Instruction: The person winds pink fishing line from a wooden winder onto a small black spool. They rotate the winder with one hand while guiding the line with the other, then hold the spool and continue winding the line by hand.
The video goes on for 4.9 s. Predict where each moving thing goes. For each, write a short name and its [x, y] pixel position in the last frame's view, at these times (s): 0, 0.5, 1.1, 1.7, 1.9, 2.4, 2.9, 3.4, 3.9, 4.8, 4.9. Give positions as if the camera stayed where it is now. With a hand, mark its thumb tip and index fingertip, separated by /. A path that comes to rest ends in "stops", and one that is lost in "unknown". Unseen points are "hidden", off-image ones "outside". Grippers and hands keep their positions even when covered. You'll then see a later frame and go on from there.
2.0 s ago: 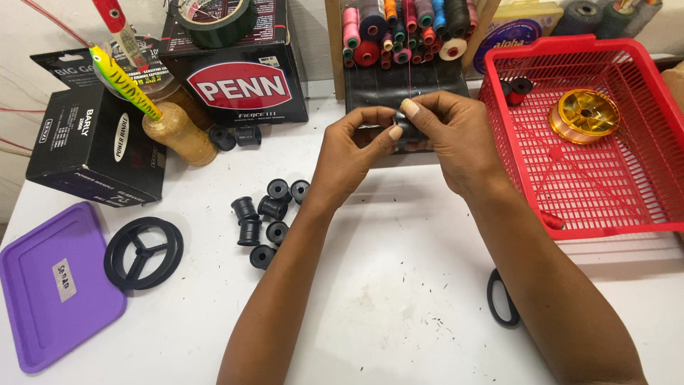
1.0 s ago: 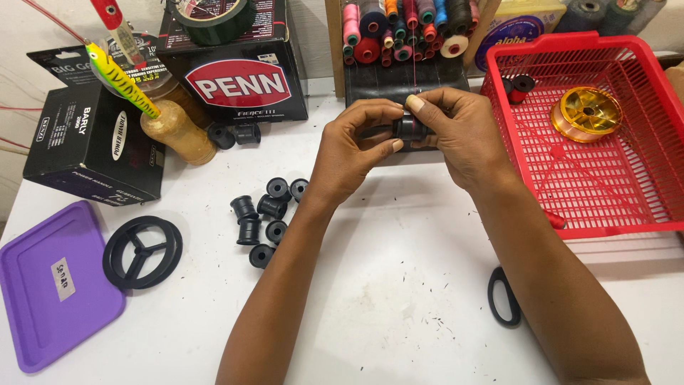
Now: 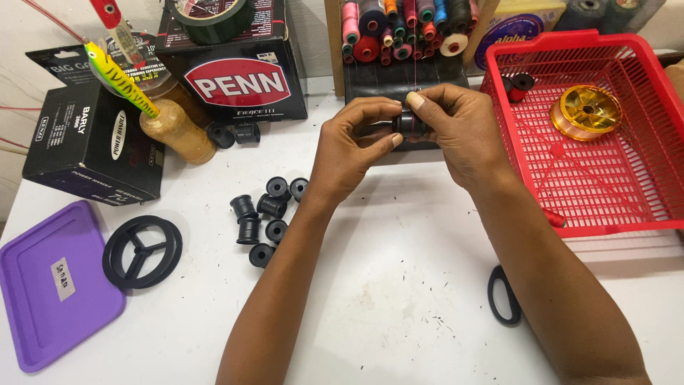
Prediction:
small black spool: [409, 123] [408, 123] [407, 123] [409, 124] [410, 122] [416, 130] [418, 134] [418, 139] [420, 141] [419, 135] [418, 135]
left hand: [402, 137]/[398, 109] [406, 131]/[396, 108] [406, 138]/[398, 103] [406, 139]/[401, 107] [408, 131]/[392, 96] [414, 144]/[406, 109] [413, 153]/[408, 112] [416, 158]/[414, 120] [419, 159]/[416, 124] [418, 148]/[410, 117] [417, 149]/[409, 118]

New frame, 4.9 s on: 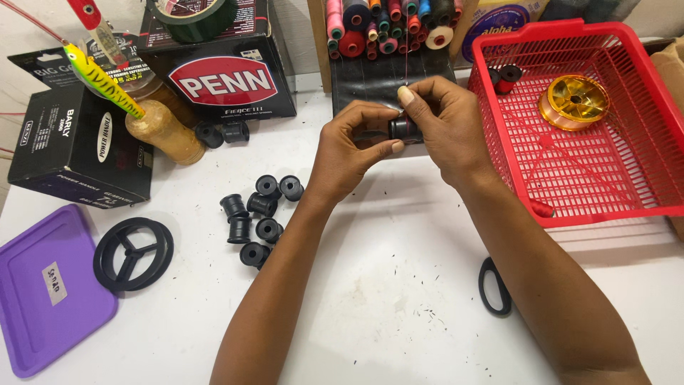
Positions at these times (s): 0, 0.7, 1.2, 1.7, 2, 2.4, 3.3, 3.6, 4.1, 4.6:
left hand: [403, 143]/[394, 112] [407, 148]/[403, 120] [408, 145]/[395, 104] [397, 136]/[389, 108] [396, 138]/[388, 109] [396, 141]/[388, 111] [399, 144]/[392, 116] [396, 130]/[390, 111] [396, 141]/[391, 113] [399, 147]/[395, 119]

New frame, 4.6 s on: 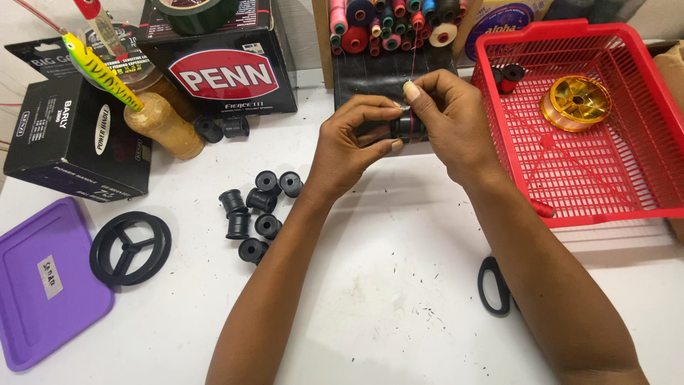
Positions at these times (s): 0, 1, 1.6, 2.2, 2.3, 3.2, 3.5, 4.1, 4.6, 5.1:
small black spool: [408, 127] [408, 121] [407, 125] [409, 131] [410, 131] [409, 125] [411, 133] [405, 145] [402, 134] [401, 138]
pink fishing line: [413, 68] [414, 68] [417, 68] [415, 68] [418, 67] [419, 67] [421, 68] [411, 89] stops
left hand: [401, 144]/[399, 115] [396, 129]/[396, 103] [395, 138]/[397, 108] [398, 148]/[405, 120] [397, 148]/[403, 120] [400, 134]/[404, 109] [400, 146]/[407, 118] [394, 159]/[402, 132] [397, 152]/[393, 113] [397, 148]/[390, 122]
right hand: [408, 87]/[409, 98] [410, 85]/[409, 97] [412, 84]/[409, 94] [412, 85]/[411, 98] [414, 83]/[412, 96] [416, 80]/[414, 92] [415, 81]/[414, 93] [432, 76]/[435, 65] [409, 123]/[400, 125] [401, 107]/[398, 113]

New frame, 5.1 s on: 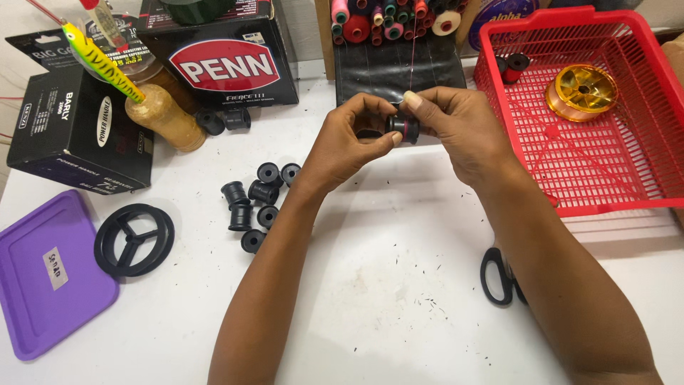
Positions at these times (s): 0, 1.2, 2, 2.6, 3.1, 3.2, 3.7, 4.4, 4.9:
left hand: [400, 137]/[392, 111] [407, 137]/[394, 101] [403, 145]/[398, 114] [403, 146]/[403, 118] [409, 136]/[400, 110] [408, 138]/[400, 113] [409, 145]/[399, 108] [407, 142]/[402, 118] [410, 145]/[403, 124]
right hand: [404, 96]/[401, 102] [415, 88]/[416, 94] [413, 86]/[414, 94] [417, 86]/[416, 94] [414, 87]/[415, 95] [410, 90]/[413, 97] stops

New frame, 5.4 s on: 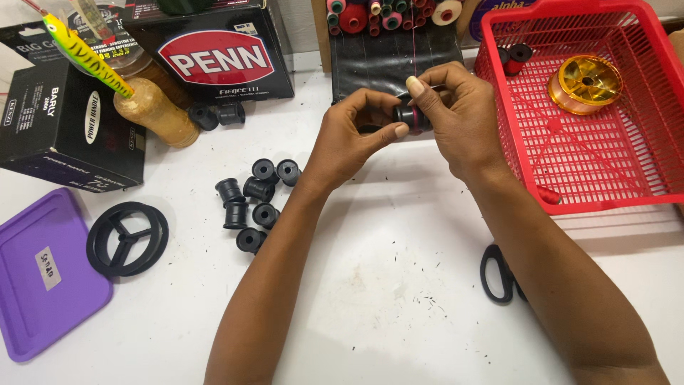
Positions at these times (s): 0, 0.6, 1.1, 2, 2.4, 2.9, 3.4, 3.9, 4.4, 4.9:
left hand: [407, 128]/[396, 107] [409, 133]/[399, 112] [412, 143]/[404, 119] [407, 141]/[398, 120] [404, 125]/[395, 102] [396, 140]/[390, 121] [402, 129]/[393, 106] [400, 131]/[388, 112] [404, 137]/[391, 117] [404, 143]/[395, 120]

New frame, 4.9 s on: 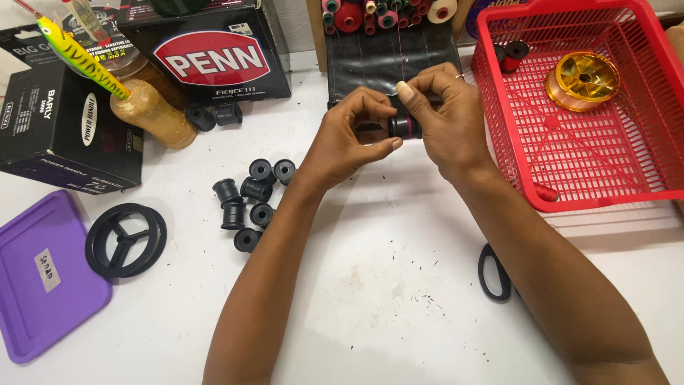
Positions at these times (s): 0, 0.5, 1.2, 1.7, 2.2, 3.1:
small black spool: [405, 127] [403, 127] [404, 121] [399, 113] [400, 114] [404, 120]
left hand: [400, 142]/[390, 119] [399, 139]/[385, 122] [397, 134]/[398, 119] [397, 131]/[387, 104] [396, 131]/[387, 105] [396, 138]/[392, 112]

